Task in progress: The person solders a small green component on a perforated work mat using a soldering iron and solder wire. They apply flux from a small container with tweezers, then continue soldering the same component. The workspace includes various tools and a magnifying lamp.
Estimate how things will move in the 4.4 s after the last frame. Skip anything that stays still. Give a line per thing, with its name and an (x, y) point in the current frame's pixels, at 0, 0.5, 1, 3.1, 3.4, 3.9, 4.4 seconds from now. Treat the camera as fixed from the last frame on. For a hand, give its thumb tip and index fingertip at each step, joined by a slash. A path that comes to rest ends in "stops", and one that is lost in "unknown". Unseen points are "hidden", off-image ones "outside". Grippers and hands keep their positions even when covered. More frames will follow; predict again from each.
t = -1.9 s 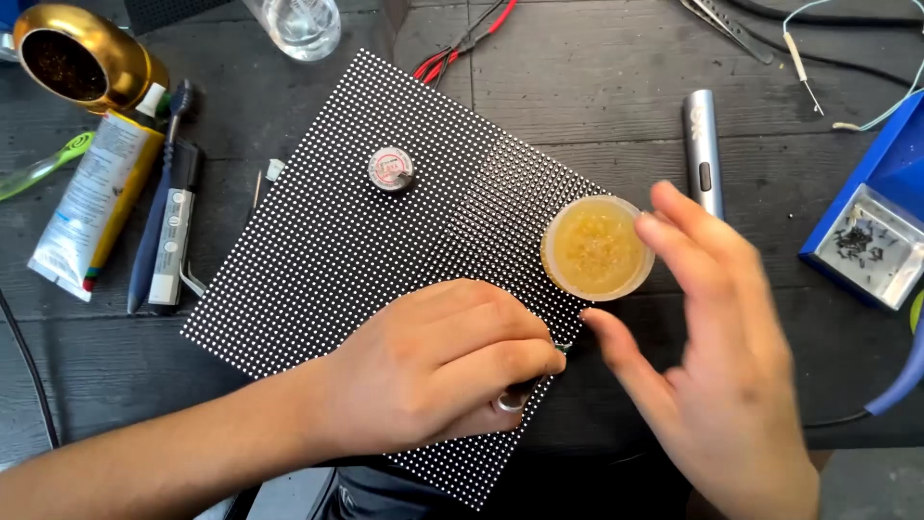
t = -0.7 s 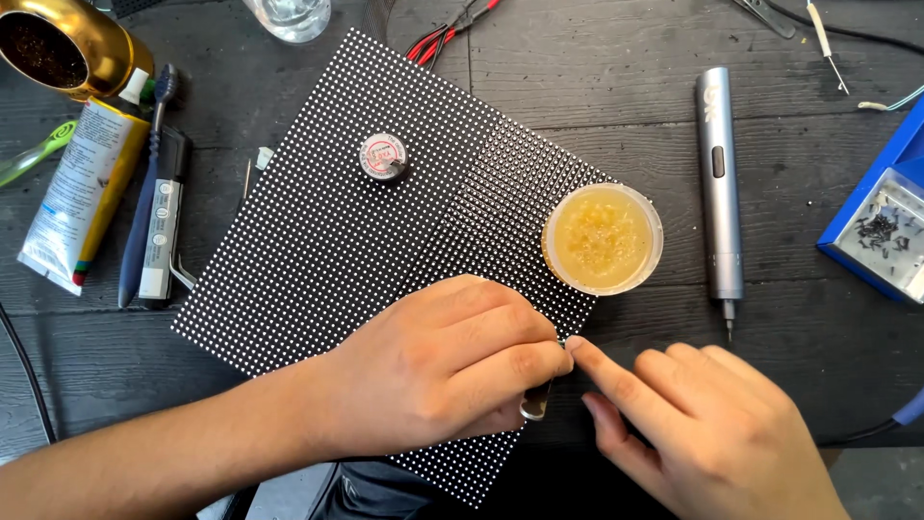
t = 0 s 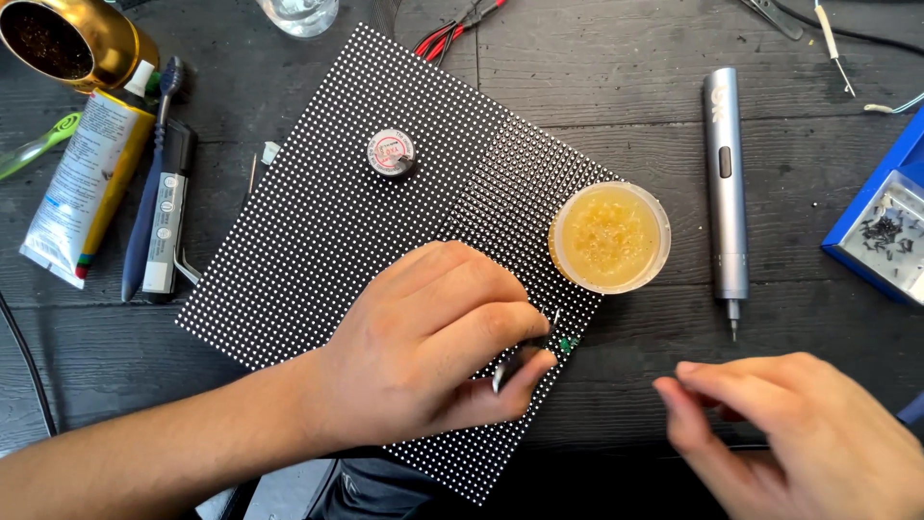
black curved tweezers: (518, 357) (498, 344) (469, 205) (396, 187) stops
blue and yellow soldering iron: (914, 410) (914, 410) (914, 410) outside outside outside (527, 422)
blue spool of solder wire: hidden hidden outside hidden outside outside (662, 474)
left hand: (550, 357)/(538, 322) (538, 361)/(529, 332) (493, 246)/(545, 226) outside outside outside outside
right hand: (663, 406)/(671, 378) outside/(838, 480) outside outside outside outside (697, 454)/(647, 396)

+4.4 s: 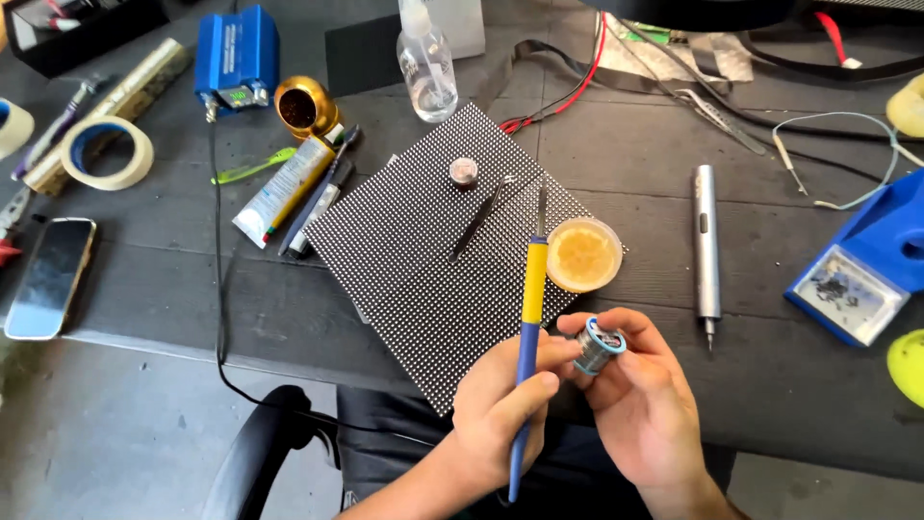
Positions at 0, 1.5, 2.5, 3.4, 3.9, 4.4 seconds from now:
blue and yellow soldering iron: (530, 332) (478, 377) (464, 425) (487, 423) stops
blue spool of solder wire: (598, 348) (611, 371) (570, 346) (576, 359) stops
left hand: (544, 385)/(555, 359) (472, 518)/(445, 466) (429, 414)/(416, 408) (471, 388)/(460, 375) stops
right hand: (625, 355)/(601, 325) (589, 383)/(620, 335) (552, 354)/(578, 326) (553, 374)/(586, 339) stops

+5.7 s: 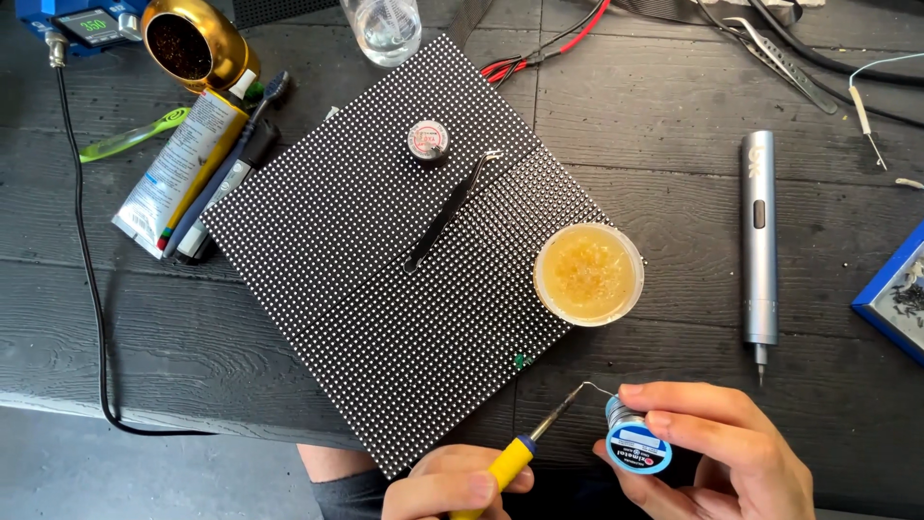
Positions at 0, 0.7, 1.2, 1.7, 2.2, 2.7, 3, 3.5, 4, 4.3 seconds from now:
blue spool of solder wire: (635, 439) (637, 439) (636, 441) (636, 440) (637, 440) (638, 440) (640, 440) (639, 440) (650, 434) (655, 425)
left hand: (498, 511)/(478, 476) (491, 507)/(477, 480) (490, 506)/(477, 482) (488, 507)/(481, 478) (465, 512)/(480, 482) (455, 512)/(482, 483) (468, 509)/(482, 480) (476, 506)/(485, 481) (433, 516)/(479, 488) outside/(506, 508)
right hand: (601, 454)/(653, 420) (602, 454)/(657, 419) (605, 456)/(657, 421) (607, 456)/(657, 421) (604, 456)/(660, 422) (605, 455)/(661, 421) (605, 455)/(662, 421) (605, 455)/(661, 420) (616, 452)/(669, 412) (624, 447)/(672, 400)

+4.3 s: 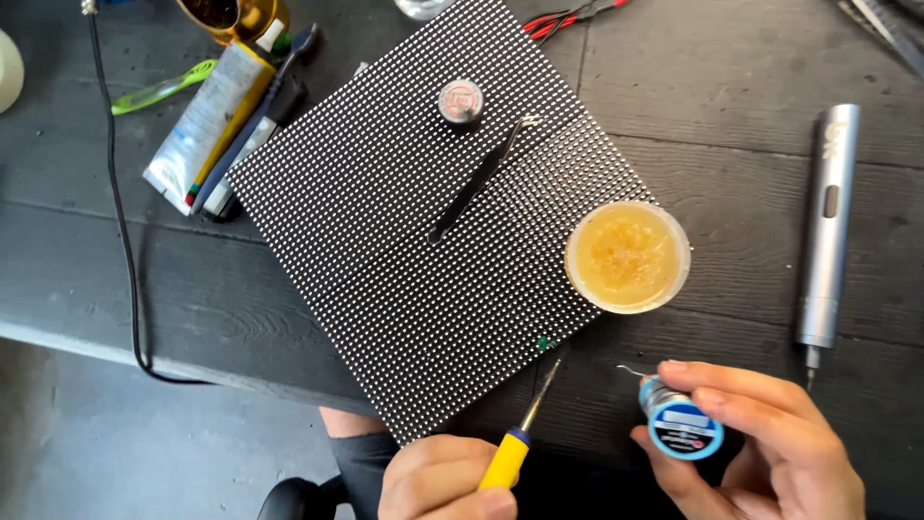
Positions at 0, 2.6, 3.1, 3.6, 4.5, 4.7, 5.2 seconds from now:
blue and yellow soldering iron: (500, 474) (564, 451) (570, 450) (565, 450) stops
blue spool of solder wire: (680, 422) (712, 435) (709, 435) stops
left hand: (504, 506)/(511, 493) (565, 476)/(590, 452) (576, 452)/(598, 452) stops
right hand: (644, 440)/(703, 398) (742, 464)/(746, 418) unknown

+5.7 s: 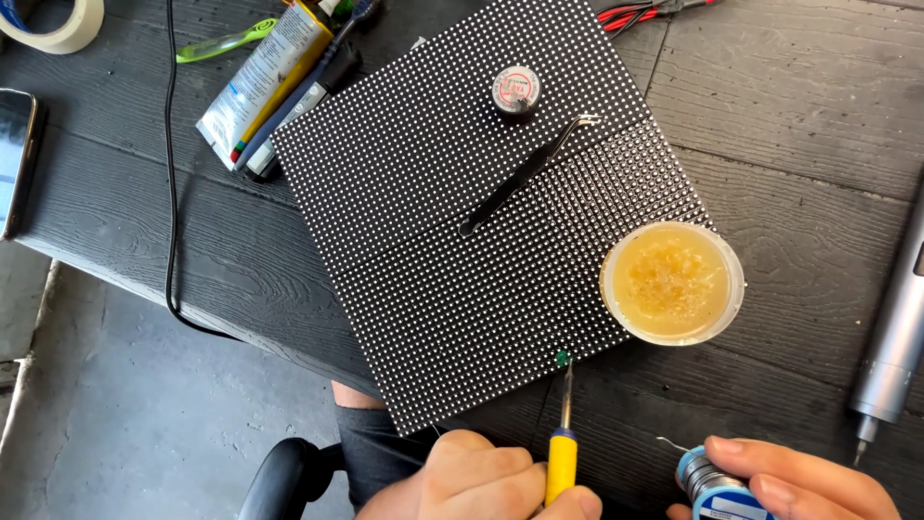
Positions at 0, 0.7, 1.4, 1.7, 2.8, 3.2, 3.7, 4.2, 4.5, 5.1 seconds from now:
black curved tweezers: (523, 175) (523, 175) (523, 175) (523, 175) (523, 175) (523, 175) (523, 175) (523, 175) (528, 158) (495, 280)
blue and yellow soldering iron: (560, 475) (546, 485) (545, 474) (521, 473) hidden hidden outside outside stops
blue spool of solder wire: (723, 493) (719, 488) (700, 489) (680, 461) (686, 457) (691, 459) (748, 421) (812, 378) stops
left hand: (566, 491)/(596, 489) (555, 501)/(541, 500) (540, 511)/(573, 489) outside/(537, 491) unknown
right hand: outside/(769, 480) outside/(755, 471) outside/(726, 459) (632, 467)/(694, 435) outside outside outside outside outside (595, 500)/(762, 399)

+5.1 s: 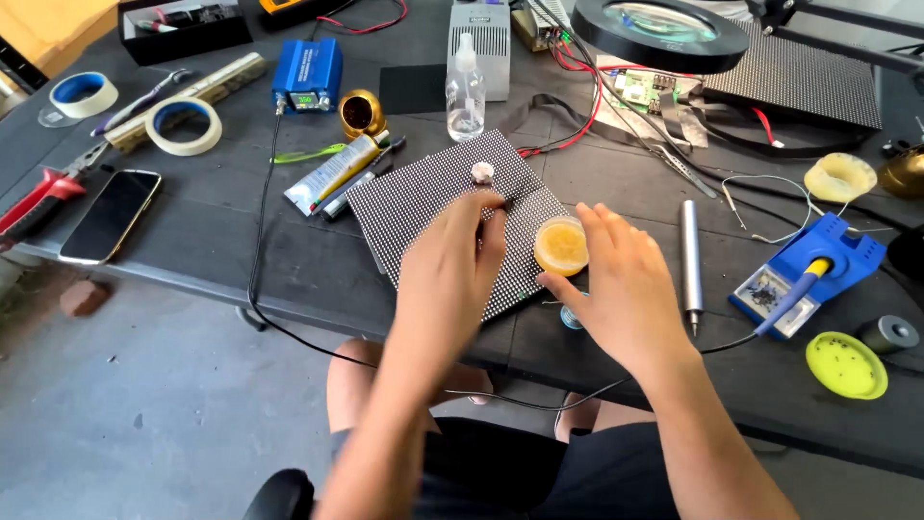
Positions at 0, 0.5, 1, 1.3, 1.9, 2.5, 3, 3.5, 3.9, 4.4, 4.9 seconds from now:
black curved tweezers: (494, 211) (457, 296) (512, 316) (530, 320) (527, 326) (503, 321) (503, 324) (505, 323) (502, 323) (501, 323) (495, 326)
round tub of amber flux: (563, 246) (554, 296) (582, 301) (579, 303) (576, 305) (581, 306) (579, 305) (579, 305) (576, 304) (575, 308) (575, 314)
left hand: (496, 223)/(493, 206) (460, 282)/(459, 249) (524, 276)/(525, 259) (540, 279)/(532, 261) (542, 278)/(533, 266) (522, 268)/(513, 263) (520, 268)/(512, 264) (523, 266)/(514, 261) (519, 267)/(511, 263) (519, 267)/(512, 264) (517, 273)/(509, 271)
right hand: (543, 277)/(581, 211) (527, 305)/(565, 244) (553, 286)/(602, 239) (549, 278)/(594, 242) (548, 277)/(589, 246) (549, 284)/(593, 246) (548, 281)/(596, 243) (548, 280)/(594, 244) (550, 278)/(594, 241) (551, 281)/(593, 245) (561, 283)/(593, 248)

